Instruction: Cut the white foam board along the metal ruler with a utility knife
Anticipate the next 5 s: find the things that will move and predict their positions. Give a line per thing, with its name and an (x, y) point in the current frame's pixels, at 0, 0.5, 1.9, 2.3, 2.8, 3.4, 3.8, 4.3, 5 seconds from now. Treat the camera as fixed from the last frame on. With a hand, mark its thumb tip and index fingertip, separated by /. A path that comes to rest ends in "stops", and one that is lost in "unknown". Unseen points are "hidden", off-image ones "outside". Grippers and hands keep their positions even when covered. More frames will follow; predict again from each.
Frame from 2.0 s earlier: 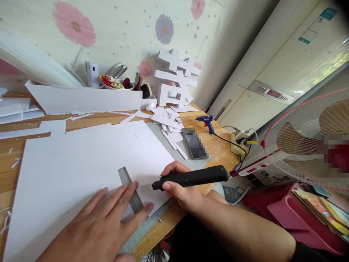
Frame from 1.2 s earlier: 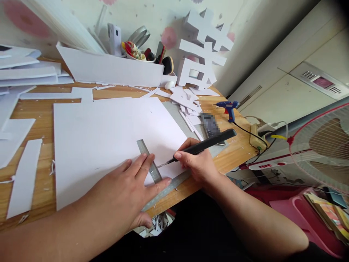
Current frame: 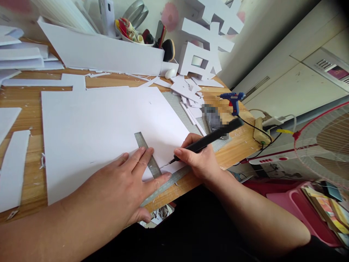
black utility knife: (203, 143) (203, 142) (208, 137) (215, 135) (218, 135) (219, 140) (199, 139) (193, 142) (192, 149)
left hand: (151, 218)/(168, 175) (149, 218)/(167, 175) (149, 215)/(165, 176) (149, 214)/(166, 176) (152, 212)/(167, 175) (154, 209)/(163, 170) (154, 197)/(160, 167) (155, 199)/(162, 167) (153, 200)/(162, 167)
right hand: (169, 151)/(183, 153) (171, 149)/(183, 152) (180, 144)/(191, 147) (186, 141)/(198, 145) (191, 139)/(200, 144) (184, 135)/(190, 131) (169, 129)/(171, 126) (162, 132)/(168, 130) (163, 136)/(167, 135)

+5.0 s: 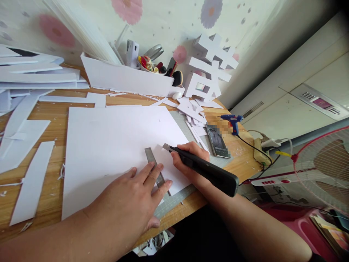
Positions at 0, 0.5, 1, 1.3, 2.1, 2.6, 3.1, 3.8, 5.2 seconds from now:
black utility knife: (201, 167) (203, 174) (205, 179) (208, 185) (218, 195) (224, 200) (233, 213) (249, 231) (207, 143)
left hand: (158, 219)/(168, 184) (159, 220)/(167, 184) (160, 221)/(168, 184) (161, 221)/(169, 184) (161, 220)/(172, 182) (157, 222)/(169, 183) (159, 218)/(168, 183) (156, 214)/(167, 182) (160, 209)/(166, 181)
right hand: (173, 153)/(177, 152) (174, 158)/(179, 157) (176, 162)/(181, 162) (177, 166)/(182, 165) (183, 174)/(187, 173) (188, 179)/(190, 178) (192, 185)/(194, 185) (201, 198)/(203, 199) (180, 140)/(180, 136)

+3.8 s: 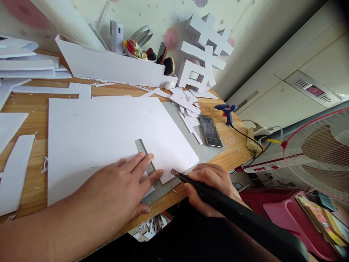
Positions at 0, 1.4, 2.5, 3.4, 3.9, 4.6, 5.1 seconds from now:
black utility knife: (232, 211) (197, 132) (192, 144) (190, 150) (199, 166) (216, 199) (246, 192)
left hand: (148, 202)/(159, 172) (152, 197)/(158, 171) (153, 195)/(157, 170) (153, 194)/(157, 171) (151, 191)/(158, 169) (145, 184)/(156, 168) (145, 185)/(156, 171)
right hand: (189, 184)/(190, 185) (170, 130)/(170, 126) (164, 138)/(166, 134) (163, 143)/(166, 142) (170, 156)/(171, 156) (181, 180)/(181, 178) (202, 177)/(201, 168)

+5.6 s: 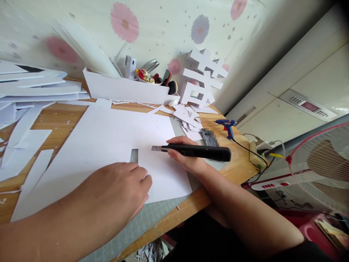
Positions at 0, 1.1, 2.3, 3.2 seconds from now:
black utility knife: (193, 151) (190, 151) (198, 163) (204, 172)
left hand: (139, 190)/(145, 188) (149, 203)/(153, 173) (150, 201)/(153, 172) (148, 197)/(152, 171)
right hand: (167, 152)/(167, 144) (165, 153)/(163, 147) (170, 160)/(171, 157) (174, 166)/(175, 164)

